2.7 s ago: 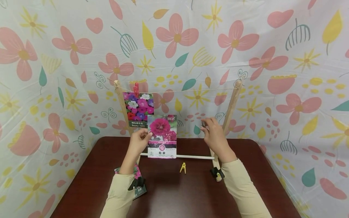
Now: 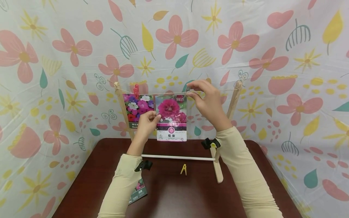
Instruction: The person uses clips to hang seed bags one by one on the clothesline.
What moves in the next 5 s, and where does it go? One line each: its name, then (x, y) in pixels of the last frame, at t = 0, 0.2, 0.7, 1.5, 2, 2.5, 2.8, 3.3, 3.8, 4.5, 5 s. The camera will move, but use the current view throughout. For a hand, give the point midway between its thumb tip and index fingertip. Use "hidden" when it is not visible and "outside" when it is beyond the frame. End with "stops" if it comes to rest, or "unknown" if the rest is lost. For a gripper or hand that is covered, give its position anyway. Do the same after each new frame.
translucent gray clip: (187, 90) (183, 90) (175, 89) (171, 91) (171, 93) stops
left hand: (166, 116) (166, 115) (166, 115) (165, 114) (165, 114) (163, 117) (157, 121) (143, 134) (133, 154) (126, 176) (128, 183)
right hand: (193, 89) (190, 88) (180, 83) (175, 86) (175, 90) (176, 90) (180, 92) (195, 116) (199, 144) (196, 162) (195, 166)

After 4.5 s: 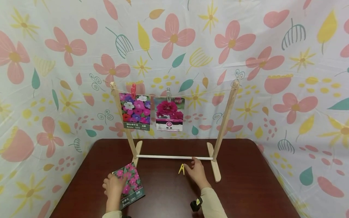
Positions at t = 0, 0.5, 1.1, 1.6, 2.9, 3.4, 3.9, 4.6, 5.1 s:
green seed bag with small pink flowers: (128, 185) (128, 185) (131, 182) (131, 181) (132, 181) (131, 183) (133, 178) (142, 172) (154, 163)
yellow clip: (182, 169) (182, 169) (182, 169) (182, 169) (185, 168) (187, 168) (189, 167) (192, 163) (197, 155)
left hand: (124, 177) (125, 184) (128, 184) (125, 185) (125, 185) (124, 181) (125, 177) (133, 169) (143, 162)
right hand: (194, 161) (192, 166) (189, 171) (190, 172) (191, 169) (194, 170) (196, 169) (199, 163) (203, 154)

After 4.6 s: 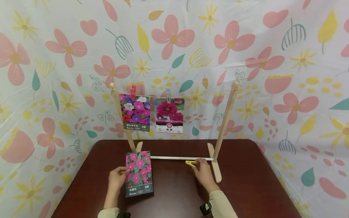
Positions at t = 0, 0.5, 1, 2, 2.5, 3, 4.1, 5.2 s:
green seed bag with small pink flowers: (139, 174) (148, 166) (156, 160) (178, 144) (190, 135) (198, 127) (205, 120) (205, 118)
yellow clip: (191, 163) (197, 156) (203, 147) (218, 121) (224, 107) (223, 95) (215, 88) (209, 92)
left hand: (133, 170) (143, 163) (152, 155) (173, 138) (183, 130) (191, 124) (198, 118) (198, 116)
right hand: (199, 164) (204, 155) (209, 147) (224, 121) (231, 105) (232, 94) (223, 86) (215, 90)

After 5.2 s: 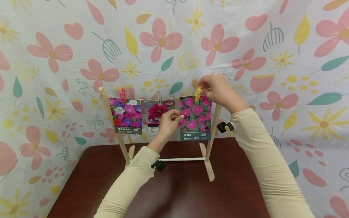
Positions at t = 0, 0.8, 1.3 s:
left hand: (189, 116) (188, 115) (181, 117)

